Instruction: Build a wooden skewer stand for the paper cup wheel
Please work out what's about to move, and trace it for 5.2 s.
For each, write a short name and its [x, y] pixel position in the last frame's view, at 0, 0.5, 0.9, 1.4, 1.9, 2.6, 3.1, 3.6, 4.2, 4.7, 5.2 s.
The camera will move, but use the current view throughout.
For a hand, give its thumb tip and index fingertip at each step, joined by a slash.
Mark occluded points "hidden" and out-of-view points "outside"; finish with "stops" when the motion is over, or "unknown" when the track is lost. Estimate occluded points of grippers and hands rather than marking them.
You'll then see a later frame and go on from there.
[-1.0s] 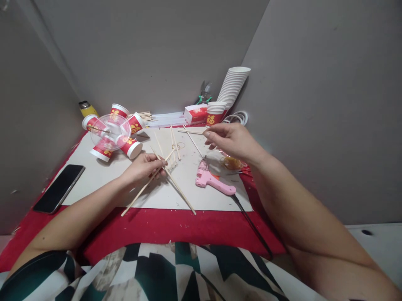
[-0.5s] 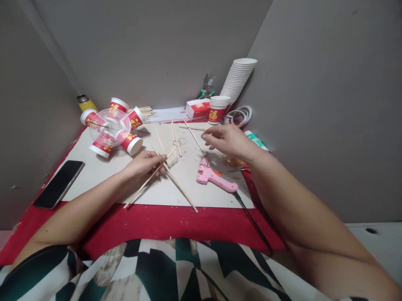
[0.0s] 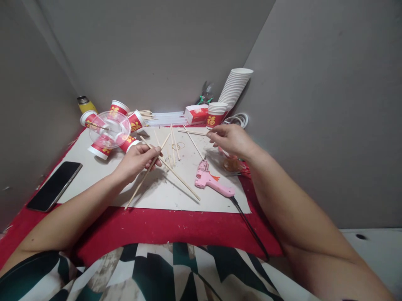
crossed pair of wooden skewers: [158, 156] [161, 164] [161, 169] [160, 173] stops
wooden skewer: [192, 132] [192, 132] [189, 132] [193, 128] [194, 125] [195, 105] [193, 122] [181, 145] [176, 153] [174, 156] [171, 156]
wooden skewer: [193, 143] [193, 143] [193, 143] [193, 143] [193, 143] [191, 127] [174, 142] [166, 165] [164, 171] [162, 173] [159, 175]
left hand: [162, 149]/[161, 157] [165, 158]/[163, 167] [167, 167]/[159, 179] [162, 157]/[154, 165] [191, 127]/[188, 130] [192, 116]/[193, 117] [185, 133]/[184, 137] [180, 153]/[177, 159] [176, 159]/[174, 160] [174, 160]/[175, 155] [173, 163]/[172, 153]
right hand: [208, 135]/[207, 138] [203, 133]/[201, 132] [201, 135]/[199, 135] [202, 132]/[199, 133] [201, 131]/[198, 132] [202, 118]/[197, 119] [203, 142]/[193, 137] [195, 158]/[186, 149] [188, 164]/[181, 165] [186, 165]/[181, 171] [184, 166]/[181, 173]

